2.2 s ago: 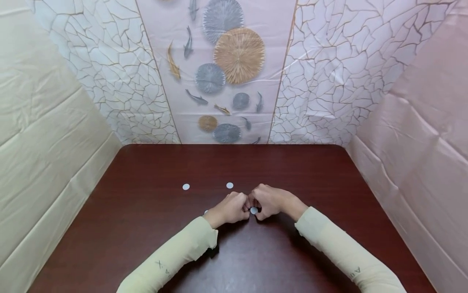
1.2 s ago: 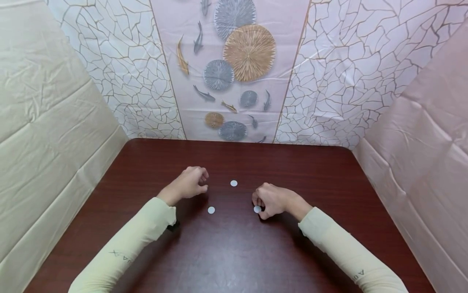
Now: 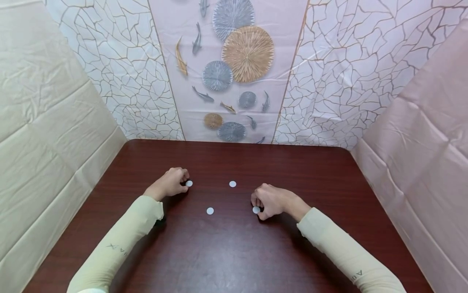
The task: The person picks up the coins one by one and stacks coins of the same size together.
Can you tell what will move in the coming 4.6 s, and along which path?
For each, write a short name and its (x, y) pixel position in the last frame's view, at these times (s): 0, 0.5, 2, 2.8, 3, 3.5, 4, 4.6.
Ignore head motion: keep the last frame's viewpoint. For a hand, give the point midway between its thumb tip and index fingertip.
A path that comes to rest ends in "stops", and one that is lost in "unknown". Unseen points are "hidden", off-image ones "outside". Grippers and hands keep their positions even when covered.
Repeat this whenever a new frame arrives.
small silver coin: (189, 183) (189, 183) (190, 184) (188, 186) (187, 187) (183, 195) (178, 205) (175, 208)
left hand: (193, 182) (194, 183) (193, 185) (190, 187) (189, 188) (185, 196) (180, 204) (177, 207)
right hand: (262, 210) (263, 210) (262, 210) (262, 211) (261, 209) (252, 193) (243, 184) (239, 183)

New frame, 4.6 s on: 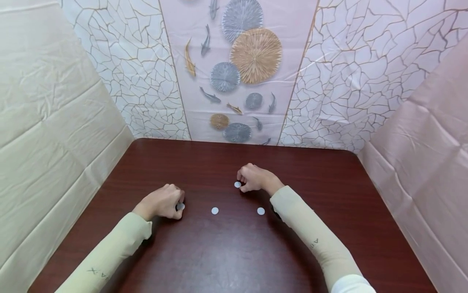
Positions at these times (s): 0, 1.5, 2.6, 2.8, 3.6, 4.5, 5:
small silver coin: (238, 184) (236, 185) (229, 186) (224, 188) (200, 199) (186, 205) (184, 206)
right hand: (244, 184) (244, 185) (236, 187) (231, 189) (207, 200) (195, 208) (194, 208)

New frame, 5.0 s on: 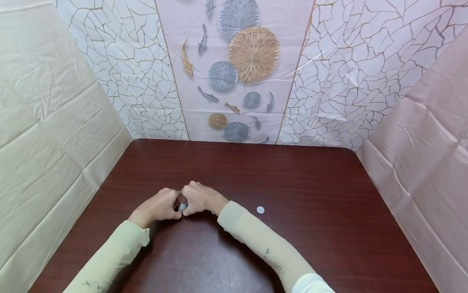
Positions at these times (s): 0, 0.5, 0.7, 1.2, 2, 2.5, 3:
right hand: (193, 208) (192, 209) (191, 209) (192, 208) (193, 209) (192, 208) (199, 200)

